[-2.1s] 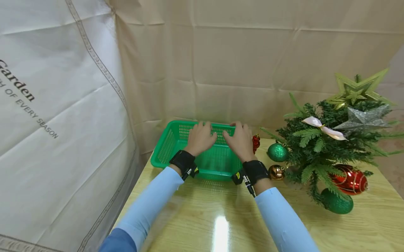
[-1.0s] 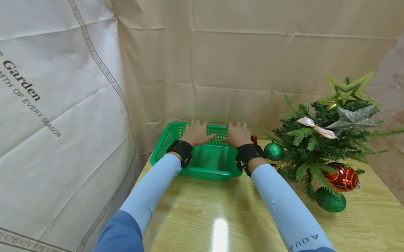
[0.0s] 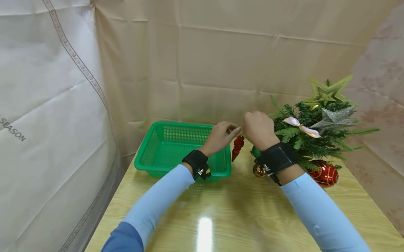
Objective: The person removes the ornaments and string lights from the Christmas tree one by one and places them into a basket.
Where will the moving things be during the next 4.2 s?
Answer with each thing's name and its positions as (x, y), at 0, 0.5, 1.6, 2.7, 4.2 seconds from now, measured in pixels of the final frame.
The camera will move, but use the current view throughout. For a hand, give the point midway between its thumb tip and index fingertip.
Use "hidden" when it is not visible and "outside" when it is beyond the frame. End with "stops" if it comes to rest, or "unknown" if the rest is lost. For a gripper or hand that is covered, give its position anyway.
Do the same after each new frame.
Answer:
red icicle-shaped ornament: (238, 146) (238, 148) (237, 148) (234, 142) (229, 138)
left hand: (241, 131) (248, 136) (242, 137) (234, 126) (219, 125)
right hand: (248, 127) (251, 130) (252, 131) (252, 132) (223, 176)

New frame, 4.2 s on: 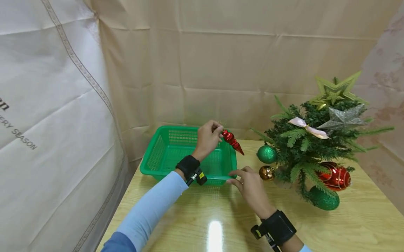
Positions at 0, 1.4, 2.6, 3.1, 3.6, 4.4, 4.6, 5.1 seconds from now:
red icicle-shaped ornament: (232, 141) (228, 140) (221, 141) (219, 141) (217, 143) (216, 144) (216, 145) (213, 147)
left hand: (223, 128) (215, 127) (207, 129) (204, 130) (202, 131) (201, 132) (200, 133) (197, 136)

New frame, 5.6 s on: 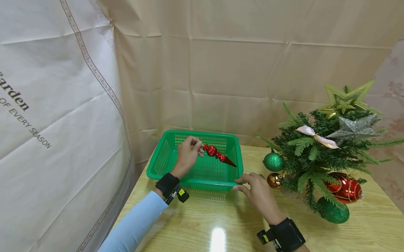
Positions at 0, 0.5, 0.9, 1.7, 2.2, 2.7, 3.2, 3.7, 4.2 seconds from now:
red icicle-shaped ornament: (218, 155) (216, 157) (215, 159) (212, 162) (212, 164) (211, 167) (209, 170) (206, 171) (203, 172)
left hand: (202, 143) (201, 145) (199, 146) (197, 149) (197, 151) (197, 153) (196, 155) (195, 156) (191, 159)

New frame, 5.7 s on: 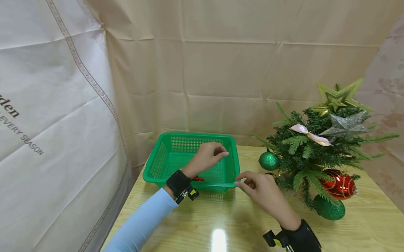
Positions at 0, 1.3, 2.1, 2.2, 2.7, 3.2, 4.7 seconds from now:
small green glitter ball ornament: (269, 161) (271, 163) (269, 163) (269, 164) (267, 156) (267, 162) (260, 158)
left hand: (229, 155) (278, 153) (275, 154) (275, 155) (271, 147) (272, 152) (263, 147)
right hand: (236, 182) (288, 159) (287, 162) (287, 161) (289, 161) (288, 161) (279, 155)

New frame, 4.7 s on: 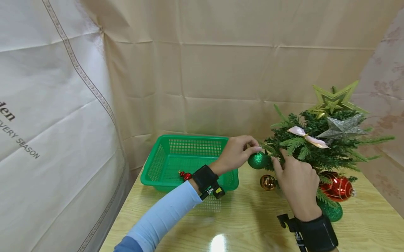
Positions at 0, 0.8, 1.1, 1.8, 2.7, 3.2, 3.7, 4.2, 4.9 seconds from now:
small green glitter ball ornament: (258, 160) (244, 157) (242, 158) (239, 157) (236, 158) (234, 158) (230, 158) (227, 160) (223, 161)
left hand: (260, 149) (247, 148) (244, 148) (239, 147) (237, 148) (234, 148) (231, 148) (228, 149) (223, 151)
right hand: (277, 157) (229, 192) stops

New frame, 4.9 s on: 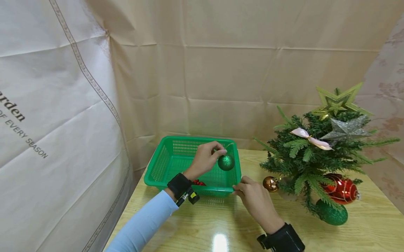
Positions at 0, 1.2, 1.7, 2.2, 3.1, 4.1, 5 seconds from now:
small green glitter ball ornament: (226, 162) (223, 163) (221, 164) (216, 164) (212, 169) (207, 172) (203, 175)
left hand: (226, 152) (222, 153) (219, 153) (215, 153) (210, 157) (206, 161) (204, 165)

